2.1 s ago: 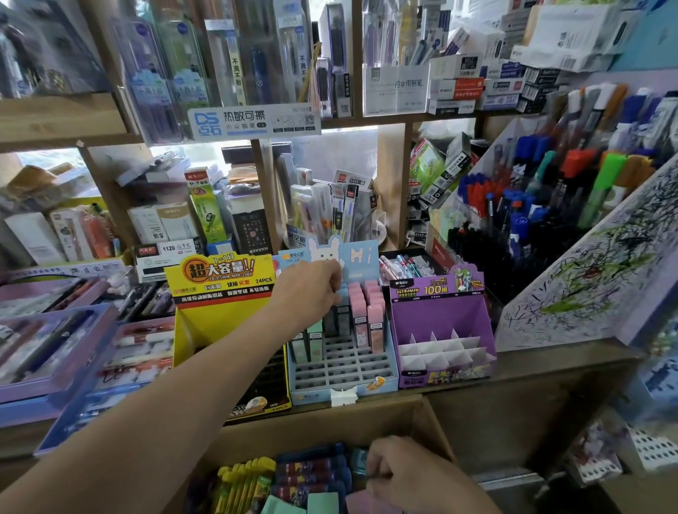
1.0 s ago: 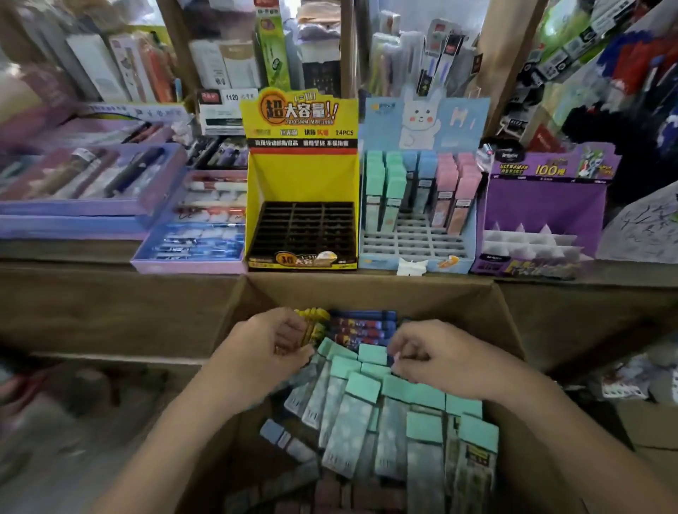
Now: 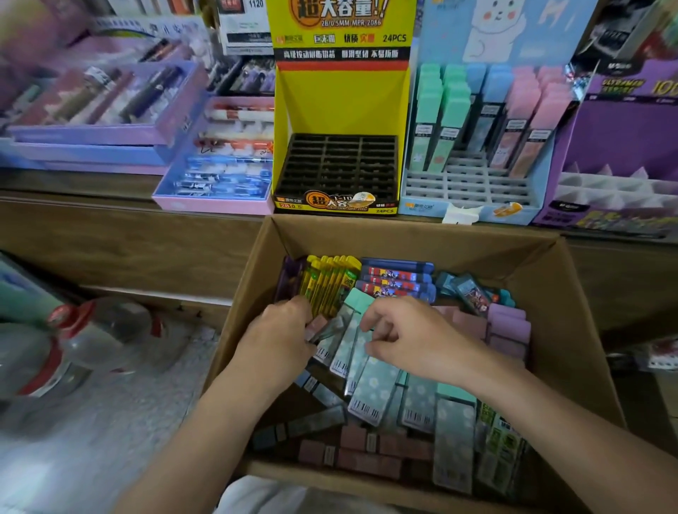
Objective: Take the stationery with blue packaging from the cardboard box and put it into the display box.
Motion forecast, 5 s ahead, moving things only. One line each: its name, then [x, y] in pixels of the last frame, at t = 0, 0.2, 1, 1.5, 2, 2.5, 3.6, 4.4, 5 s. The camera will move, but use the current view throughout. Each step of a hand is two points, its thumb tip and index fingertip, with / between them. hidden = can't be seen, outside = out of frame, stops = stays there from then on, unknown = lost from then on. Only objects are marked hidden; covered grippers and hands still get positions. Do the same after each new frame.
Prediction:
slim blue lead refill case: [319, 390] [319, 390] [320, 405] [315, 379] [310, 351] [389, 277] [418, 259] [503, 131] [481, 88]
slim blue lead refill case: [299, 427] [299, 427] [299, 427] [287, 431] [322, 367] [398, 326] [402, 312] [390, 270] [392, 262]
slim blue lead refill case: [332, 327] [332, 337] [284, 319] [258, 313] [251, 304] [334, 273] [381, 252] [368, 246] [368, 246]
slim pink lead refill case: [315, 327] [315, 335] [274, 367] [244, 366] [246, 344] [327, 333] [374, 279] hidden hidden
left hand: [313, 340]/[306, 324] [324, 351]/[313, 344] [291, 349]/[284, 347] [265, 352]/[265, 335] [266, 342]/[264, 323] [366, 288]/[365, 295] [416, 269]/[421, 265] [403, 264]/[406, 262] [404, 264]/[404, 257]
right hand: [362, 345]/[362, 332] [359, 357]/[353, 348] [336, 413]/[326, 398] [338, 414]/[322, 411] [330, 379]/[333, 355] [397, 316]/[390, 308] [434, 244]/[434, 248] [535, 95]/[535, 80] [496, 55]/[494, 44]

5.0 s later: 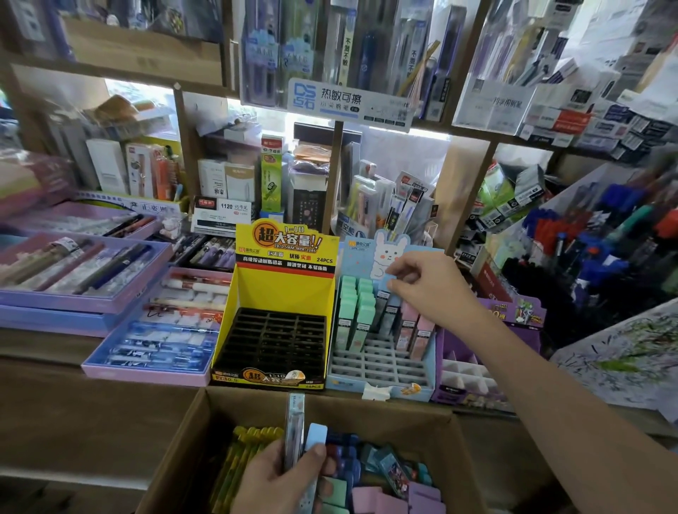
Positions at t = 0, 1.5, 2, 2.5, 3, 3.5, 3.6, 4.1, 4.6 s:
slim blue lead refill case: [311, 464] [311, 467] [316, 472] [327, 451] [390, 346] [394, 310] [393, 311] [393, 317] [390, 316]
left hand: [327, 448]/[327, 441] [328, 449]/[329, 443] [337, 460]/[340, 450] [334, 458]/[330, 456] [319, 440]/[334, 455] [319, 443]/[328, 445] [320, 442]/[328, 443] [321, 440]/[329, 437] [322, 453]/[334, 463]
right hand: [389, 282]/[387, 277] [390, 295]/[387, 294] [327, 419]/[323, 409] [345, 398]/[348, 395] [407, 321]/[406, 309] [406, 294]/[406, 287] [405, 296]/[404, 289] [403, 303]/[400, 297] [399, 299]/[397, 299]

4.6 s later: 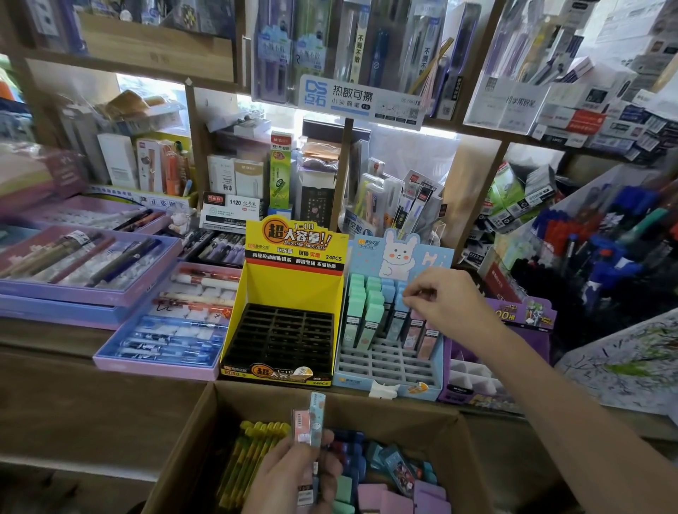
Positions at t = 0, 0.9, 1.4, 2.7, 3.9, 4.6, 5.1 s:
slim blue lead refill case: [317, 424] [345, 426] [346, 416] [406, 344] [385, 309] [385, 315] [385, 315]
slim pink lead refill case: [304, 450] [330, 446] [298, 434] [302, 430] [306, 430] [316, 431] [324, 422]
left hand: [330, 450]/[342, 460] [349, 445]/[365, 434] [323, 434]/[321, 427] [314, 434]/[325, 433] [322, 438]/[332, 437] [330, 445]/[343, 438] [328, 451]/[332, 426]
right hand: [407, 298]/[405, 298] [346, 404]/[341, 389] [374, 407]/[375, 399] [408, 328]/[405, 318] [393, 297]/[392, 295] [406, 347]/[404, 345] [381, 463]/[386, 463]

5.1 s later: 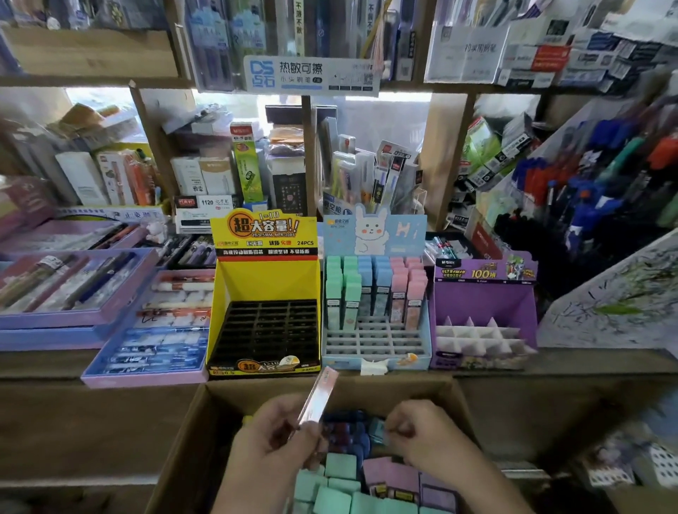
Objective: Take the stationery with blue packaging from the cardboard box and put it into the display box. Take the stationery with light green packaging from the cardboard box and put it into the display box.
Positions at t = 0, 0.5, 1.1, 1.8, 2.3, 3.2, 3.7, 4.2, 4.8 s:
slim pink lead refill case: [315, 406] [340, 321] [390, 298] [395, 302] stops
left hand: [318, 433]/[320, 409] [350, 320]/[347, 310] [385, 291]/[393, 285] [390, 286]/[397, 288] [401, 286]/[405, 279] [329, 399]/[334, 393] outside outside outside
right hand: [380, 436]/[385, 436] [384, 436]/[385, 434] [387, 435]/[385, 432] [385, 435]/[384, 430] [385, 434]/[385, 432] [378, 437]/[376, 434] outside outside outside

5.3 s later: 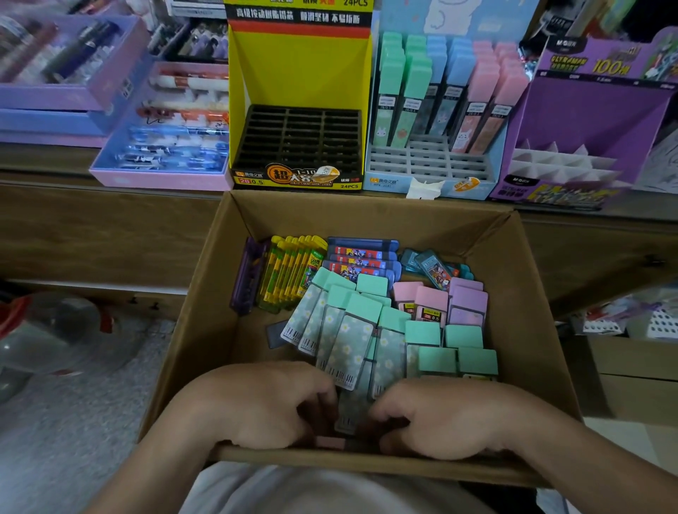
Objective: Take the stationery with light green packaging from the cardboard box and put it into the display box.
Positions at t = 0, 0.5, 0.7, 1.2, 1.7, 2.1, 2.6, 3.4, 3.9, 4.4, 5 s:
slim pink lead refill case: [350, 444] [365, 420] [376, 408] [383, 326] [420, 246] [437, 211] [498, 139] [512, 114] [503, 120] stops
slim pink lead refill case: hidden [340, 433] [345, 418] [352, 303] [356, 222] [347, 225] [347, 228] [345, 230] [346, 231] [357, 207] [452, 118]
left hand: [322, 427]/[339, 414] [334, 433]/[350, 411] [331, 410]/[342, 383] [360, 306]/[355, 280] [359, 223]/[372, 233] [350, 227]/[362, 224] [353, 238]/[362, 234] [353, 241]/[363, 236] [353, 241]/[363, 236] [361, 198]/[372, 195] [454, 116]/[453, 121]
right hand: [376, 442]/[367, 438] [373, 411]/[391, 432] [368, 393]/[384, 417] [366, 331]/[362, 332] [422, 219]/[398, 248] [439, 199]/[439, 181] [516, 110]/[518, 98] [536, 90]/[542, 74] [525, 101]/[522, 86] [464, 217]/[464, 213] [423, 290]/[426, 287]

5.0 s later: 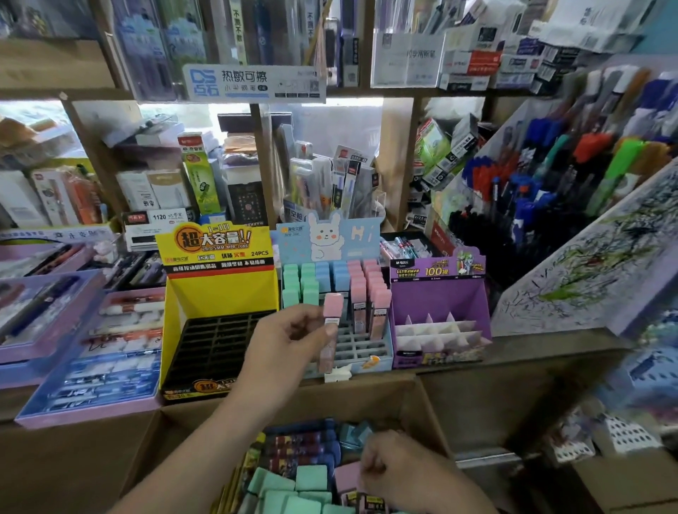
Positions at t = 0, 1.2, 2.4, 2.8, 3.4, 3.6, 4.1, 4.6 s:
slim pink lead refill case: [329, 332] [363, 315] stops
bunch of wide light green refill cases: [291, 496] [291, 496] [291, 496] outside outside outside outside outside
left hand: [333, 327]/[331, 333] [363, 315]/[356, 309] outside/[279, 508] outside/[281, 471] outside/[260, 499] outside/[242, 510] outside outside
right hand: [354, 478]/[355, 473] [356, 472]/[356, 474] [356, 513]/[348, 492] outside/[325, 477] outside/[302, 478] outside/[301, 474] outside/[297, 464] outside/[285, 486]

